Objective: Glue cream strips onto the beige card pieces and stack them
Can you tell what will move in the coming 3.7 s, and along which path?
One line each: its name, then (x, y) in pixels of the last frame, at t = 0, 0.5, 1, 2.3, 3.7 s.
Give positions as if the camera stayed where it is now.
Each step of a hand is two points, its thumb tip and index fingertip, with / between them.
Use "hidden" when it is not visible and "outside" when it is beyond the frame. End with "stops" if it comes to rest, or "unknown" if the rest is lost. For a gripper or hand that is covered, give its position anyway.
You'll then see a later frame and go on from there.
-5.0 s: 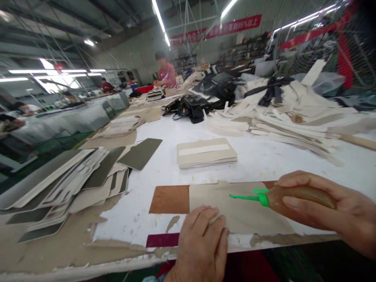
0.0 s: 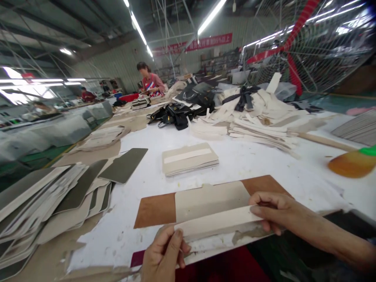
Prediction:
cream strip: (216, 222) (211, 210) stops
left hand: (184, 225)/(184, 245) (184, 214)/(180, 216) stops
right hand: (247, 209)/(253, 216) (241, 198)/(248, 201) (242, 197)/(249, 200) (244, 197)/(251, 200) (245, 201)/(251, 206)

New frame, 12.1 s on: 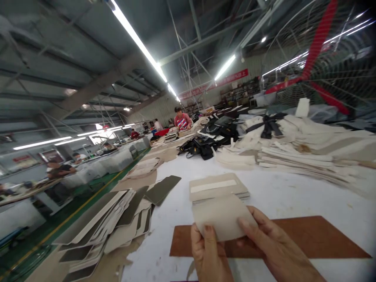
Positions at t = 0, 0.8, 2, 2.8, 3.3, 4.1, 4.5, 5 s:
beige card piece with olive back: (223, 217) (261, 249) (220, 260) (220, 276) (224, 272) (242, 274) (235, 255) (258, 258)
left hand: (204, 224)/(205, 221) (217, 248)/(213, 248) (225, 281)/(220, 263) outside outside outside outside/(276, 280) outside
right hand: (240, 218)/(230, 216) (287, 235)/(286, 232) (245, 281)/outside outside outside outside outside/(267, 269) (315, 264)/(303, 261)

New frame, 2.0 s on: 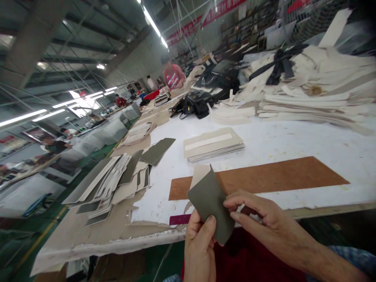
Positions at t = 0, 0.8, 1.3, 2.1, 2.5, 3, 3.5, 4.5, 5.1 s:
beige card piece with olive back: (210, 202) (209, 215) (213, 212) (231, 212) (225, 196) (245, 195) (245, 188) (240, 183) (240, 183)
left hand: (214, 214)/(211, 202) (212, 233)/(212, 215) (225, 232)/(221, 219) (239, 227)/(234, 214) (264, 211)/(258, 207) (220, 225)/(226, 213) (216, 212)/(223, 205) (232, 214)/(235, 201) unknown
right hand: (232, 212)/(224, 214) (223, 219)/(218, 225) (226, 225)/(226, 237) (326, 210)/(289, 235) (260, 218)/(250, 200) (293, 193)/(281, 192) (293, 192)/(285, 193) outside unknown

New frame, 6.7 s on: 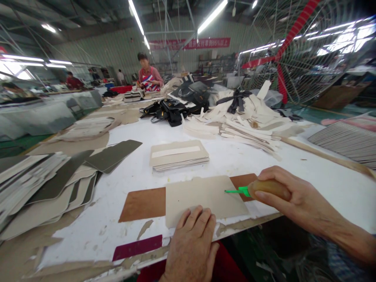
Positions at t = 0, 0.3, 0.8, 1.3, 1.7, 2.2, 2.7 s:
glue bottle with green nozzle: (267, 190) (264, 187) (270, 189) (264, 185) (266, 188) (259, 181) (209, 191)
left hand: (219, 241)/(217, 218) (220, 242)/(217, 218) (221, 242)/(216, 218) (221, 242)/(217, 218) (218, 242)/(216, 218) (220, 243)/(216, 218) (224, 247)/(217, 220)
right hand: (256, 190)/(259, 184) (250, 187)/(253, 183) (254, 189)/(255, 185) (250, 184)/(251, 183) (248, 188)/(250, 187) (245, 181)/(247, 177) (207, 187)/(212, 182)

